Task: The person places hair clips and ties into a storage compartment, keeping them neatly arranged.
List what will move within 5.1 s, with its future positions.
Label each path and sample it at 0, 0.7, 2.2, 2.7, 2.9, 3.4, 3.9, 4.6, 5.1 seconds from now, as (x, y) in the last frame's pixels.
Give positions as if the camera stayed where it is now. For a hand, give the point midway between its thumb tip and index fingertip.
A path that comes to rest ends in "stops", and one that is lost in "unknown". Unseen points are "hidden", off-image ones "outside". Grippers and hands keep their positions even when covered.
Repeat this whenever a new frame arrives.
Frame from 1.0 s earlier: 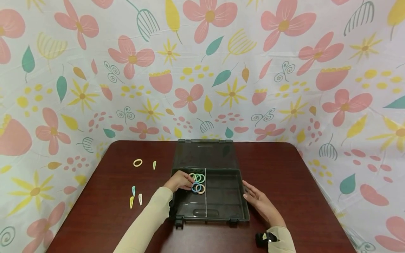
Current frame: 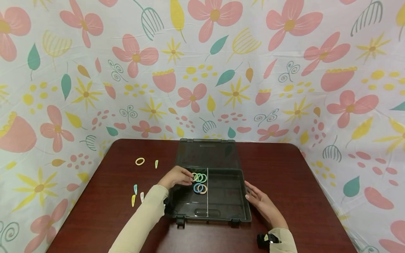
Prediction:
yellow hair tie: (140, 161) hidden (142, 161) (144, 161) (145, 161) (143, 163) (146, 158) (162, 162) (178, 173)
left hand: (199, 178) (167, 158) (143, 160) (147, 162) (148, 163) (148, 164) (151, 158) (168, 162) (183, 173)

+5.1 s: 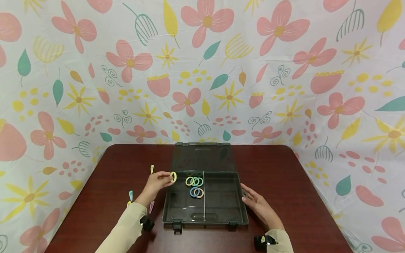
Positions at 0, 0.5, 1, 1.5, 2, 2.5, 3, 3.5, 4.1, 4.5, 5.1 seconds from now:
yellow hair tie: (173, 177) (187, 186) (190, 189) stops
left hand: (179, 177) (191, 186) (194, 189) (194, 190) (195, 191) (195, 191) (189, 185) (167, 171) (155, 167) stops

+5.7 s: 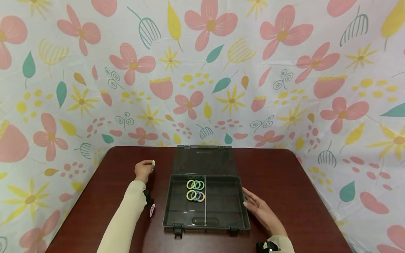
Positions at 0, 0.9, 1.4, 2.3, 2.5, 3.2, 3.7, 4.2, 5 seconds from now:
light green hair clip: (153, 164) (199, 155) (227, 172) (235, 186) stops
left hand: (160, 164) (206, 154) (234, 172) (242, 186) (243, 186) (242, 186) (241, 184) (231, 171) (168, 182)

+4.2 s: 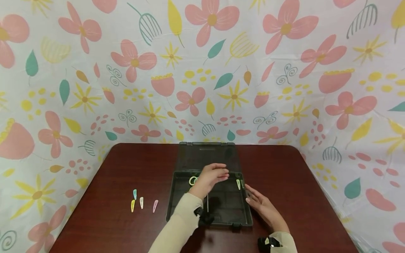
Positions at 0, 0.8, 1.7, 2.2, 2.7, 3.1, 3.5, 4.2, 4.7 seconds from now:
pink hair clip: (155, 205) (155, 205) (155, 205) (158, 206) (159, 205) (158, 193) (183, 181) (227, 175) (234, 182)
left hand: (233, 168) (171, 178) (162, 197) (163, 204) (166, 203) (165, 192) (190, 180) (234, 173) (241, 181)

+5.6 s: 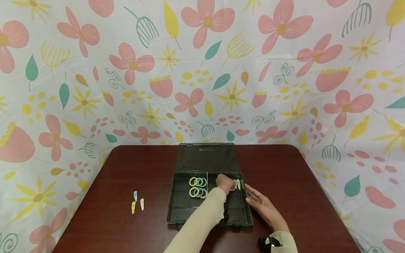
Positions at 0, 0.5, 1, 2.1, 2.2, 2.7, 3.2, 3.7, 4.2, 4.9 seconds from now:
white hair clip: (142, 204) (142, 204) (142, 204) (142, 204) (142, 204) (142, 204) (142, 204) (143, 203) (145, 199) (153, 185)
left hand: (242, 183) (241, 182) (241, 182) (186, 175) (177, 176) (149, 191) (146, 197) (149, 198) (151, 195) (159, 181)

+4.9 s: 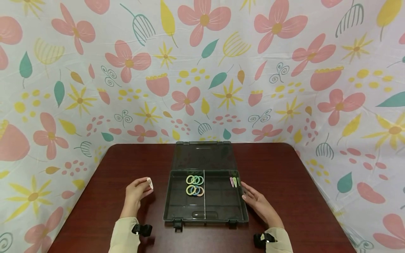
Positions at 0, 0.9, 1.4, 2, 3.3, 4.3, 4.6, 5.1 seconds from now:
white hair clip: (150, 183) (196, 166) (219, 170) (228, 178) (228, 182) stops
left hand: (156, 180) (202, 163) (226, 168) (235, 176) (233, 180) (231, 173) (219, 165) (176, 163)

